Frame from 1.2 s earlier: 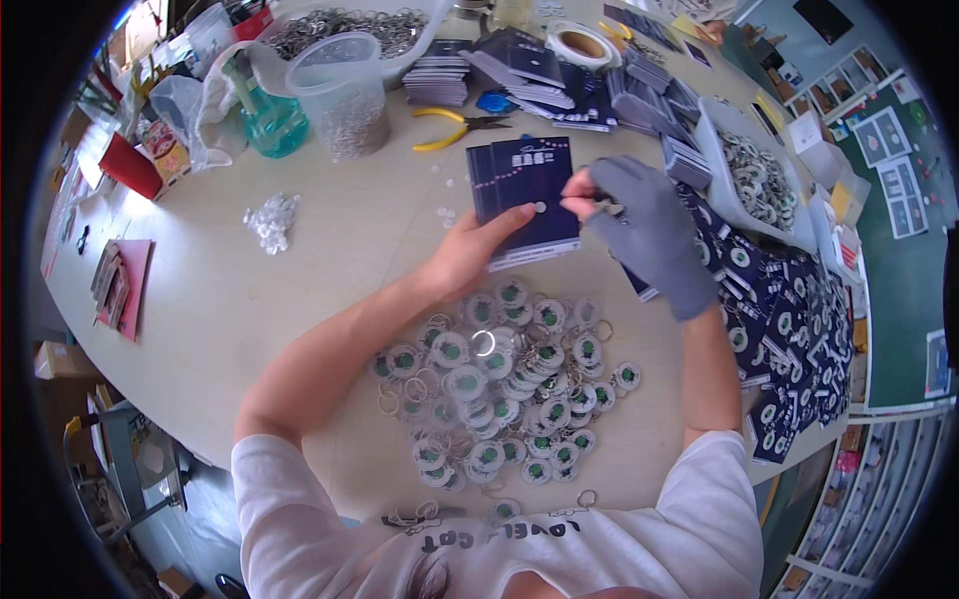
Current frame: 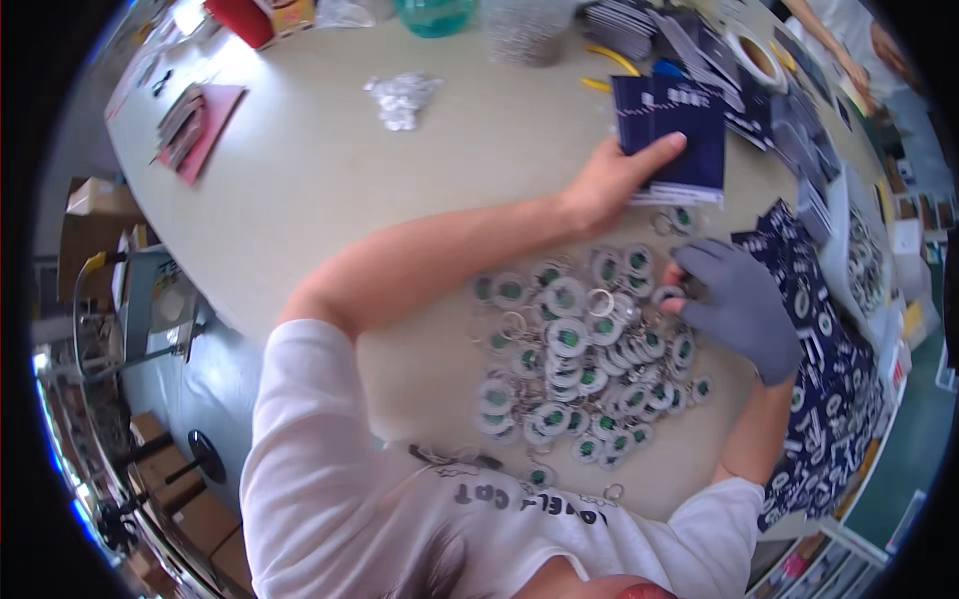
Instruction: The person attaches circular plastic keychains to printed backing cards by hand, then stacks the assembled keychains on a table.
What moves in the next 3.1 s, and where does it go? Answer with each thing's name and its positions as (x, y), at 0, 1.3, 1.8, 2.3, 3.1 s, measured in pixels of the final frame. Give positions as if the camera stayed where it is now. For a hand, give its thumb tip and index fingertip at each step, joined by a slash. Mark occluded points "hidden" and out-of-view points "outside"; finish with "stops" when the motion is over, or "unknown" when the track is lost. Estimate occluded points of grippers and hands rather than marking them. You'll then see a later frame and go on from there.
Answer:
stack of navy backing cards: (670, 138) (680, 180) (677, 178) (677, 190) (669, 165)
round clear keychain with green center: (668, 298) (793, 192) (788, 223) (752, 160) (697, 175)
left hand: (677, 138)/(675, 137) (683, 168)/(685, 176) (682, 166)/(684, 176) (685, 179)/(683, 187) (674, 154)/(679, 166)
right hand: (665, 304)/(673, 275) (811, 186)/(794, 175) (802, 197)/(790, 168) (761, 172)/(766, 157) (713, 217)/(706, 184)

